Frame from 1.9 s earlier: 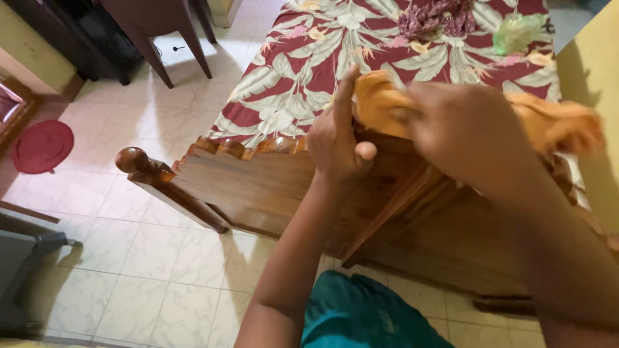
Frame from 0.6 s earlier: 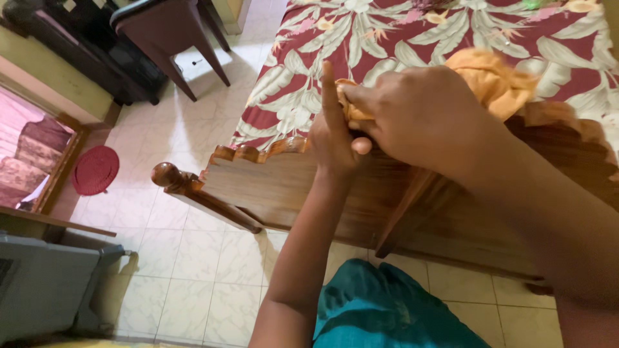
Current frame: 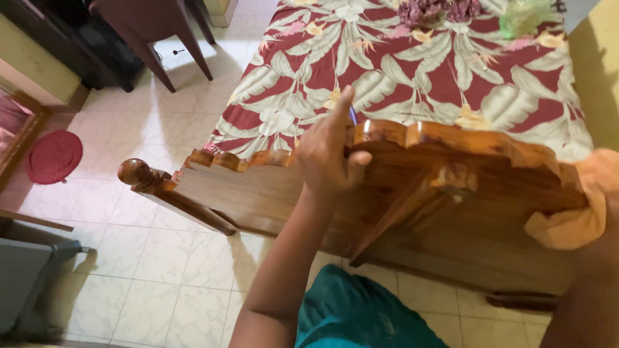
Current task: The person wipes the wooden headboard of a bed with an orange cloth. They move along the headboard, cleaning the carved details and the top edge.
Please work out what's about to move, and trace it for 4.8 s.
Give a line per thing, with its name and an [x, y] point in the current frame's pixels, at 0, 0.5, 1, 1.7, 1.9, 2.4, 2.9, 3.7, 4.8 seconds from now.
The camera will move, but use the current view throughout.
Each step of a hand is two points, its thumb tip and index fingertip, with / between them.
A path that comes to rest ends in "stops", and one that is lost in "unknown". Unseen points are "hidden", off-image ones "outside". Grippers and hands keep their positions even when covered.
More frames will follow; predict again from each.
orange cloth: [580, 205] [458, 116] [516, 127] [594, 193] [534, 144] [415, 127] [290, 153] [222, 116] [218, 136]
left hand: [371, 152]/[344, 86] [367, 184]/[322, 91] [365, 165]/[338, 88] [380, 160]/[354, 94] [383, 163]/[356, 91] [303, 176]/[290, 131] [221, 195]/[216, 171] [277, 152]/[265, 124] [223, 145]/[214, 138]
right hand: [566, 179]/[569, 169] [425, 136]/[425, 124] [521, 139]/[528, 138] [557, 180]/[565, 170] [517, 157]/[530, 144] [318, 146]/[326, 139] [232, 166]/[240, 161] [351, 140]/[380, 115] [414, 128]/[441, 134]

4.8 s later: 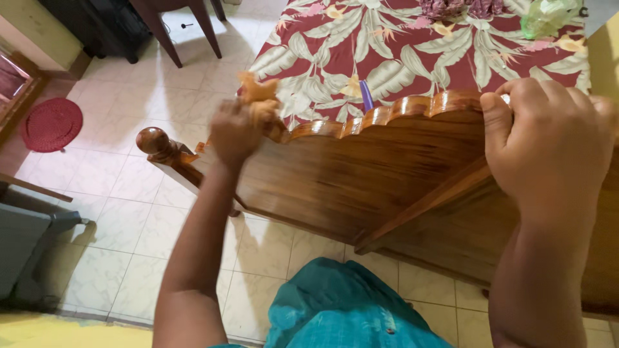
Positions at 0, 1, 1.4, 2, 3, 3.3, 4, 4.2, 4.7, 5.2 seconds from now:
orange cloth: [261, 102] [269, 89] [456, 93] [304, 118] [540, 118] [571, 119] [572, 145] outside outside [616, 184]
left hand: [266, 111]/[255, 103] [258, 102]/[263, 104] [475, 121]/[484, 83] [304, 130]/[298, 115] outside [591, 188]/[606, 155] [566, 90]/[554, 67] [533, 97]/[502, 94] [534, 96]/[515, 86] [523, 91]/[501, 91]
right hand: [493, 100]/[516, 110] [495, 91]/[515, 107] [503, 103]/[516, 117] [514, 111]/[520, 109] outside outside outside/[614, 110] outside outside outside

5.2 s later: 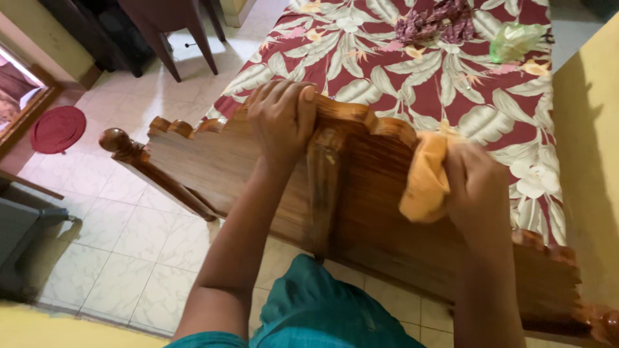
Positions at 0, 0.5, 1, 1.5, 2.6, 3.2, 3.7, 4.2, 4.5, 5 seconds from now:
orange cloth: [427, 174] [481, 220] [363, 122] [416, 170] [352, 128] [456, 185] [336, 130] [434, 167] [473, 201] [382, 147]
left hand: [308, 87]/[309, 89] [306, 87]/[308, 89] [300, 90]/[306, 80] [282, 92]/[287, 87] [265, 97]/[273, 88] [262, 97]/[272, 89] [261, 97]/[273, 90] [255, 99]/[269, 92] [259, 94]/[272, 95] [391, 89]/[356, 112]
right hand: [453, 147]/[446, 154] [498, 206]/[496, 204] [345, 103]/[347, 95] [419, 167]/[442, 144] [355, 116]/[368, 104] [455, 198]/[468, 185] [302, 108]/[307, 100] [459, 157]/[454, 142] [480, 213]/[488, 205] [363, 135]/[389, 109]

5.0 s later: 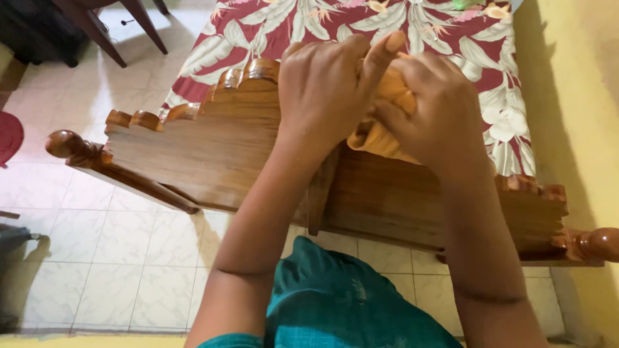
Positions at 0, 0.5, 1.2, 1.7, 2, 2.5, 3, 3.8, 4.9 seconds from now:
orange cloth: [389, 111] [487, 175] [541, 178] [569, 182] [567, 192] [581, 241] outside [612, 237] [578, 271]
left hand: [400, 43]/[356, 75] [397, 51]/[359, 78] [393, 70]/[360, 78] [524, 196]/[523, 183] [505, 186]/[490, 178] [523, 209]/[490, 178] [536, 202]/[509, 180] [590, 194]/[553, 188] [552, 211]/[557, 214]
right hand: [368, 101]/[392, 67] [484, 174]/[496, 152] [513, 171]/[535, 152] [561, 190]/[584, 180] [574, 197]/[592, 189] [572, 254]/[579, 250] [613, 234]/[612, 226] [583, 241]/[605, 226] [560, 266]/[551, 266]

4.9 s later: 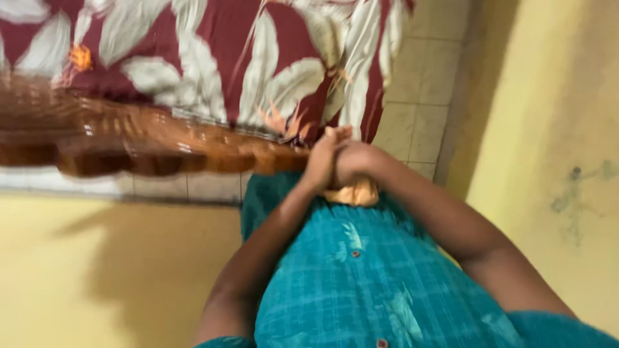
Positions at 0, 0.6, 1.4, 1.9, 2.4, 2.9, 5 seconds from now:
orange cloth: [354, 191] [343, 182] [395, 181] [368, 210] [336, 190] [330, 131] [302, 142]
left hand: [329, 127]/[351, 127] [314, 214]/[325, 186] [375, 130]/[359, 146] [414, 178]/[403, 169] [365, 204]/[334, 214] [334, 181]/[317, 179] [95, 131]/[65, 147]
right hand: [334, 186]/[335, 183] [326, 182]/[315, 184] [396, 174]/[383, 166] [394, 210]/[374, 206] [345, 193]/[329, 193] [345, 124]/[329, 126] [274, 132]/[275, 135]

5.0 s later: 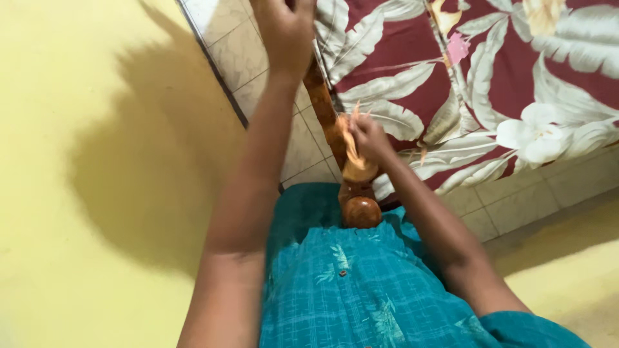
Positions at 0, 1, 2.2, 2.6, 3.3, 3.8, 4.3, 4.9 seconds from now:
orange cloth: [355, 150] [313, 54] outside [265, 25] outside outside outside outside
left hand: outside outside [282, 68]/[292, 24] outside outside outside outside outside
right hand: [350, 123]/[347, 126] [316, 36]/[309, 17] [290, 46]/outside outside outside outside outside outside

